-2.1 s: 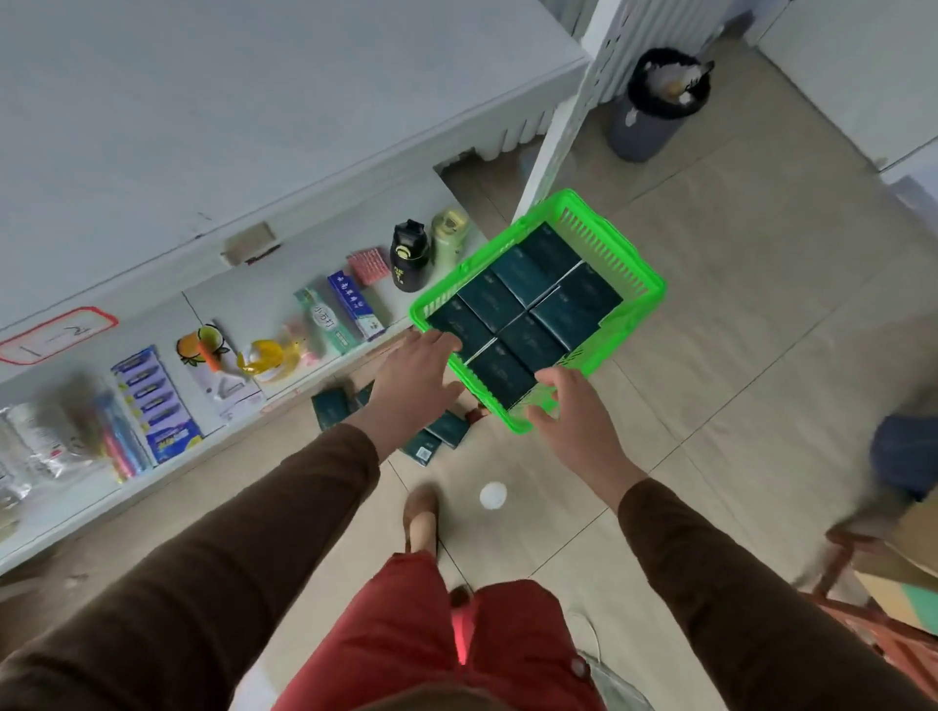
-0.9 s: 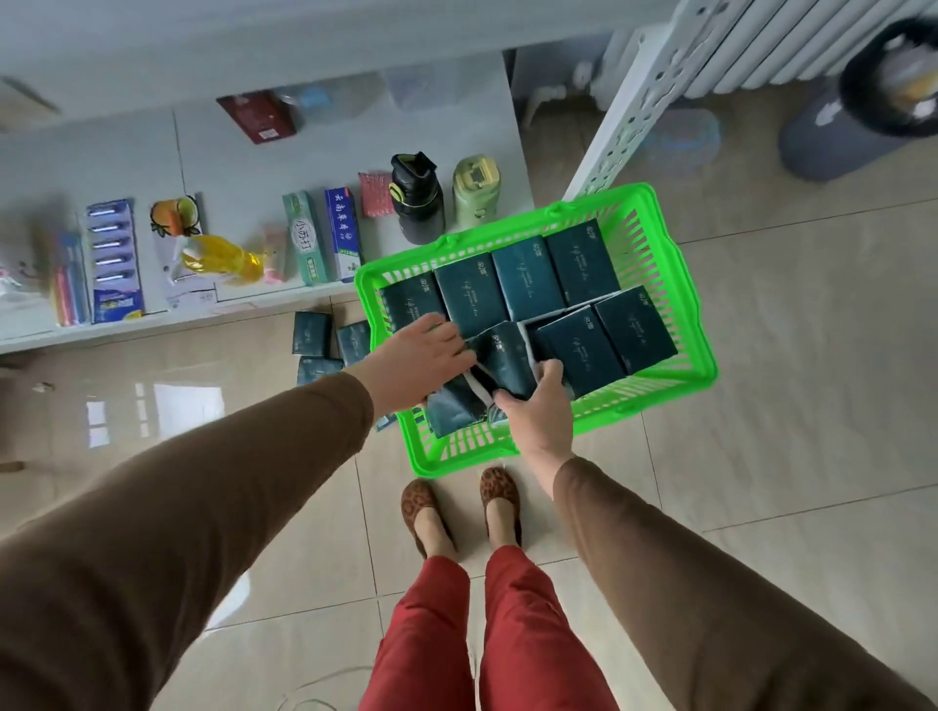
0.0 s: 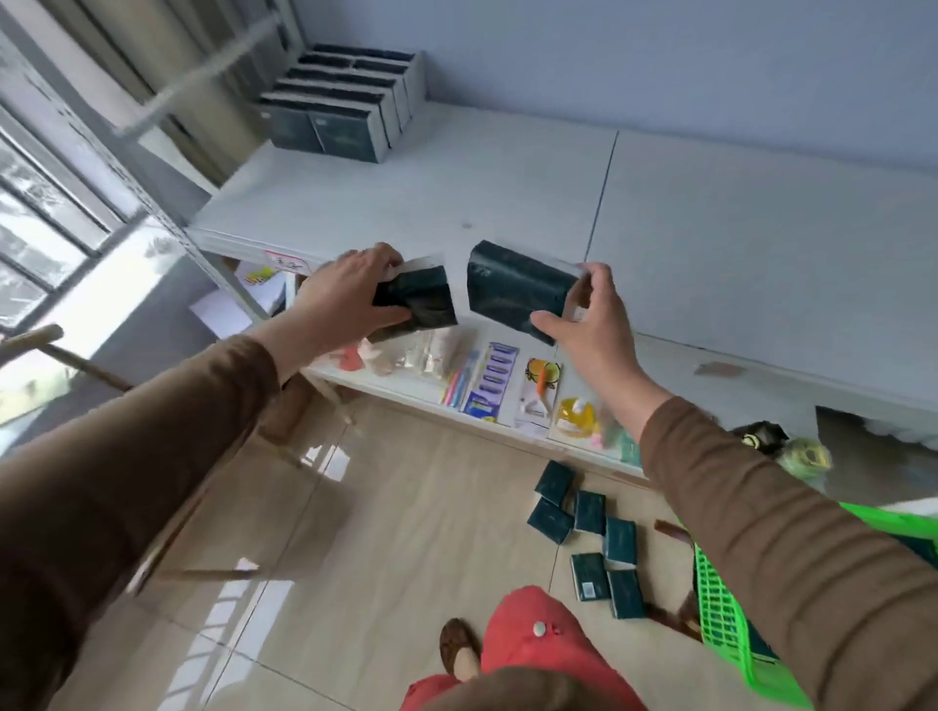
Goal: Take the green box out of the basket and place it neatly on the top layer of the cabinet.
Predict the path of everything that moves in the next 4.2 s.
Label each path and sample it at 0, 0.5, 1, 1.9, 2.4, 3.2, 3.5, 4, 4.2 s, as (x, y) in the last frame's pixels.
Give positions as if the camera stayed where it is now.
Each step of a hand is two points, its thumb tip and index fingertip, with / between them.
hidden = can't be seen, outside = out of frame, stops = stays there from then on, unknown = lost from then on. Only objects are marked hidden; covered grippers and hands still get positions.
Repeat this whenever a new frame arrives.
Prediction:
dark green box: (412, 301) (286, 171) (283, 135) (273, 136) stops
dark green box: (520, 290) (360, 163) (326, 137) (345, 144) stops
dark green box: (899, 650) (899, 650) (899, 650) (899, 650) (899, 650) (899, 650) (914, 666) (882, 668) (889, 667)
dark green box: outside outside outside outside outside outside outside (932, 642) (931, 645)
left hand: (404, 312)/(394, 266) (280, 179)/(276, 141) (277, 145)/(277, 111) (391, 188)/(410, 149) (630, 461)/(665, 425) (910, 639)/(933, 623) (918, 634)/outside (884, 634)/(902, 629) (868, 645)/(900, 627)
right hand: (534, 314)/(570, 278) (375, 182)/(399, 167) (342, 154)/(364, 139) (432, 218)/(453, 200) (688, 523)/(720, 509) outside outside outside outside

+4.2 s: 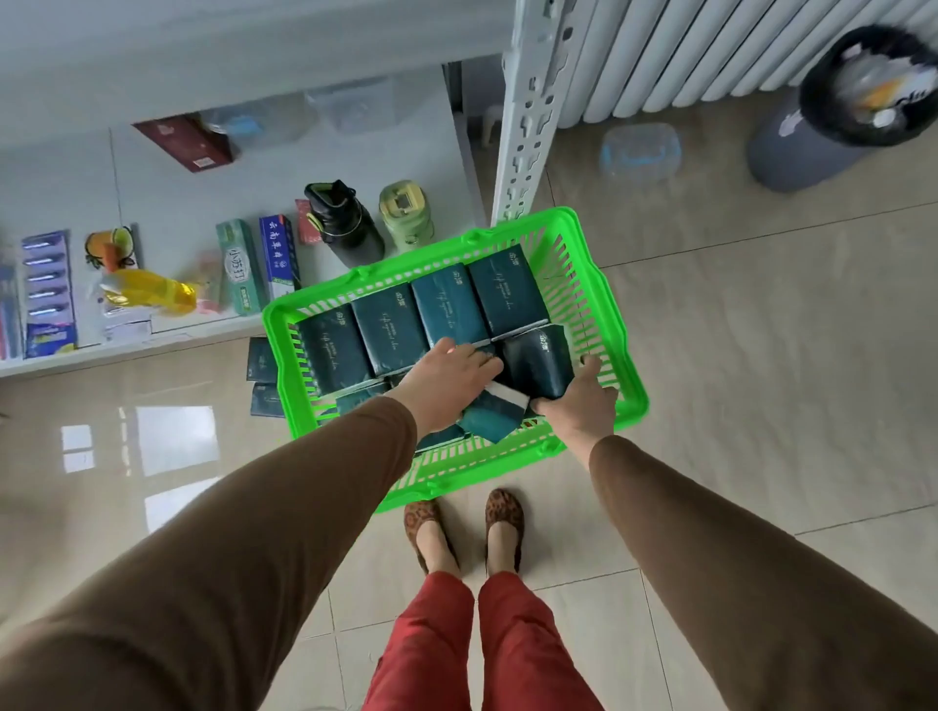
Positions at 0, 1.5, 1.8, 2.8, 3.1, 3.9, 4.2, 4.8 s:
dark green box: (491, 410) outside outside outside outside stops
dark green box: (536, 362) outside outside outside stops
dark green box: (334, 349) (334, 349) (334, 349) (334, 349) (334, 349) (334, 349) (334, 349) (346, 371)
left hand: (459, 404)/(486, 367) outside outside outside outside outside (251, 342)/(273, 286) (332, 340)/(367, 333)
right hand: (534, 404)/(578, 372) outside outside outside outside (81, 264)/(109, 211) (381, 361)/(410, 332) (389, 339)/(422, 363)

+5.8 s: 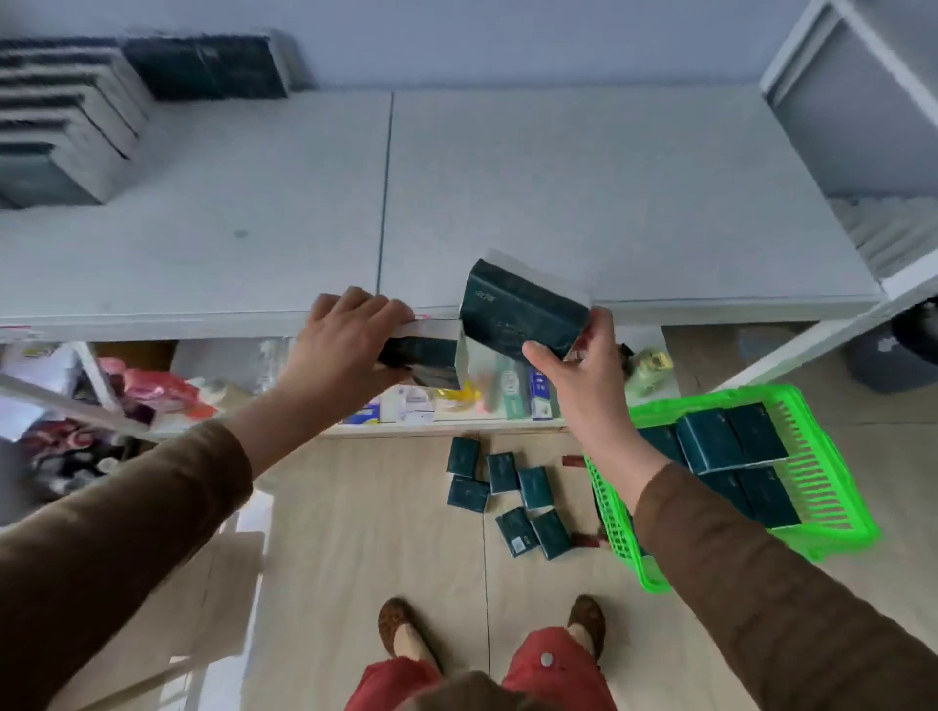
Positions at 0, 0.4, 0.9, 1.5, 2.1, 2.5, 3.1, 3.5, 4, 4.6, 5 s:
dark green box: (424, 356) (219, 233) (186, 103) (178, 82) (163, 76) stops
dark green box: (523, 311) (320, 182) (270, 101) (243, 79) (240, 72) stops
dark green box: (709, 440) (709, 440) (709, 440) (709, 440) (709, 440) (709, 440) (709, 440) (709, 440) (715, 458) (700, 441) (502, 373)
dark green box: (755, 432) (755, 432) (755, 432) (755, 432) (755, 432) (755, 432) (755, 432) (755, 432) (759, 428) (793, 429) (609, 330)
left hand: (410, 373)/(407, 322) (199, 248)/(180, 197) (174, 112)/(153, 71) (168, 96)/(151, 51) (199, 118)/(184, 77) (321, 274)/(318, 232) (676, 490)/(683, 448) (723, 460)/(740, 439) (703, 447)/(736, 434) (689, 457)/(694, 423) (494, 393)/(490, 344)
right hand: (525, 347)/(560, 322) (328, 214)/(362, 185) (280, 122)/(305, 102) (257, 99)/(283, 81) (295, 139)/(307, 114) (416, 302)/(435, 272) (751, 528)/(769, 498) (792, 478)/(806, 470) (748, 448)/(752, 462) (785, 449)/(825, 452) (619, 357)/(651, 341)

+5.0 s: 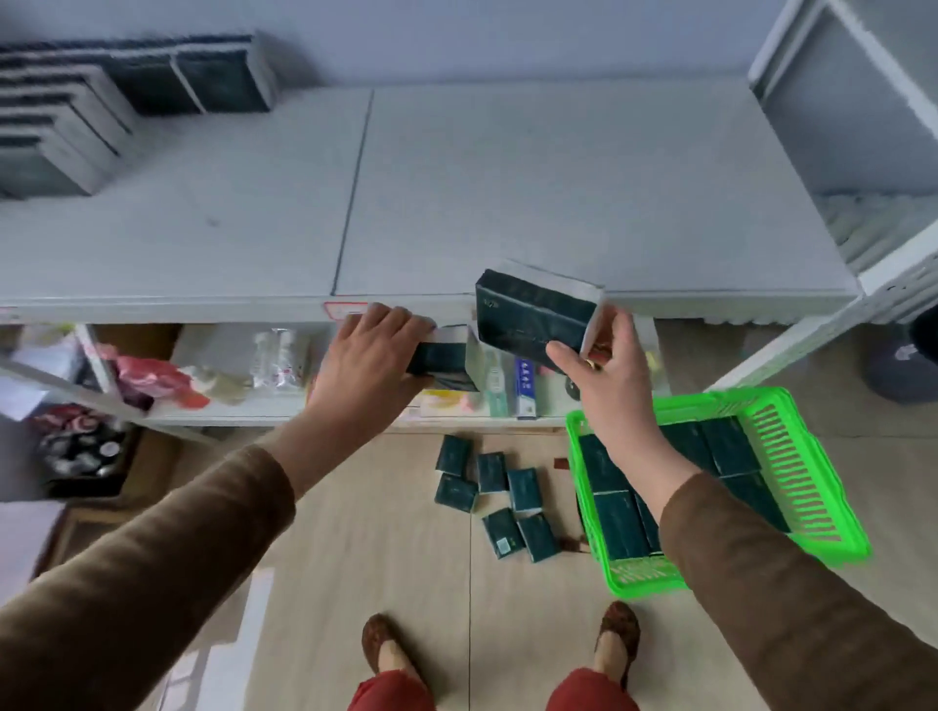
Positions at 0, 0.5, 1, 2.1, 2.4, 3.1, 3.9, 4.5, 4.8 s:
dark green box: (443, 359) (161, 167) (153, 93) (138, 92) stops
dark green box: (536, 314) (273, 160) (222, 96) (211, 93) stops
dark green box: (621, 525) (621, 525) (621, 525) (621, 525) (621, 525) (621, 525) (628, 535) (657, 473) (547, 346)
dark green box: (660, 515) (660, 515) (660, 515) (660, 515) (660, 515) (660, 515) (660, 505) (725, 462) (666, 314)
left hand: (430, 377)/(426, 328) (144, 184)/(127, 133) (145, 104)/(133, 67) (205, 136)/(198, 95) (313, 214)/(312, 177) (582, 453)/(596, 419) (619, 512)/(633, 510) (620, 481)/(634, 455) (525, 371)/(520, 319)
right hand: (550, 342)/(581, 326) (291, 184)/(322, 161) (240, 112)/(261, 90) (262, 140)/(274, 113) (376, 223)/(386, 194) (684, 473)/(700, 455) (646, 530)/(676, 518) (713, 485)/(736, 472) (653, 360)/(703, 331)

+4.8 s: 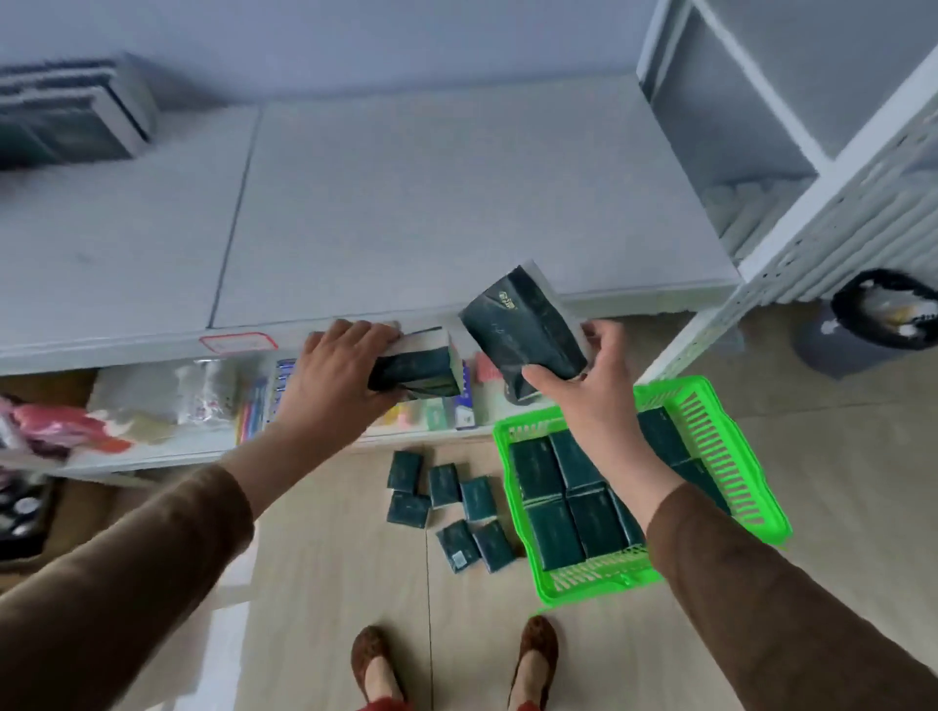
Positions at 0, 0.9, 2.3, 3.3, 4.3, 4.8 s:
dark green box: (415, 367) (7, 169) outside stops
dark green box: (525, 325) (93, 160) (70, 140) stops
dark green box: (649, 503) (649, 503) (649, 503) (649, 503) (640, 527) (559, 453)
dark green box: (701, 484) (701, 484) (701, 484) (701, 484) (679, 489) (649, 420)
left hand: (405, 393)/(394, 340) outside (160, 234)/(169, 184) (582, 467)/(597, 439) (629, 501)/(644, 500) (556, 473)/(554, 426)
right hand: (526, 371)/(574, 337) (105, 176)/(128, 148) (213, 248)/(229, 223) (652, 524)/(674, 514) (671, 513)/(707, 499) (647, 452)/(668, 421)

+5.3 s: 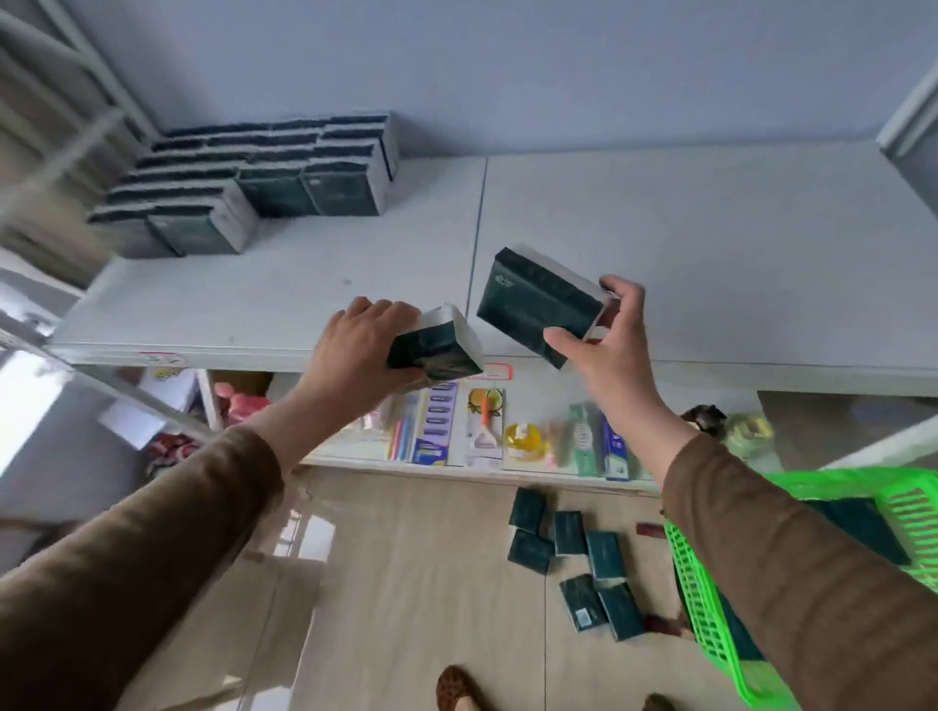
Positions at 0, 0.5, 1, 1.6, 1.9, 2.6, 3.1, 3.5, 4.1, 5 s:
dark green box: (437, 346) (307, 239) (293, 213) (268, 211) stops
dark green box: (539, 303) (382, 226) (332, 197) stops
dark green box: (746, 545) (746, 545) (746, 545) (746, 545) (746, 545) (746, 545) (746, 545) (717, 558) (767, 518) (302, 242)
dark green box: (790, 534) (790, 534) (790, 534) (790, 534) (790, 534) (790, 534) (790, 534) (767, 531) (854, 489) (405, 234)
left hand: (420, 372)/(414, 319) (285, 247)/(277, 206) (280, 212)/(271, 178) (297, 222)/(292, 165) (385, 251)/(396, 204) (708, 538)/(734, 501) (719, 531)/(744, 528) (714, 535)/(732, 535) (738, 519)/(759, 490) (296, 254)/(293, 213)
right hand: (546, 330)/(597, 284) (396, 247)/(420, 210) (350, 213)/(369, 186) (360, 226)/(388, 201) (436, 262)/(455, 237) (832, 602)/(852, 586) (791, 582)/(806, 584) (757, 541)/(764, 565) (855, 518)/(865, 544) (409, 247)/(434, 224)

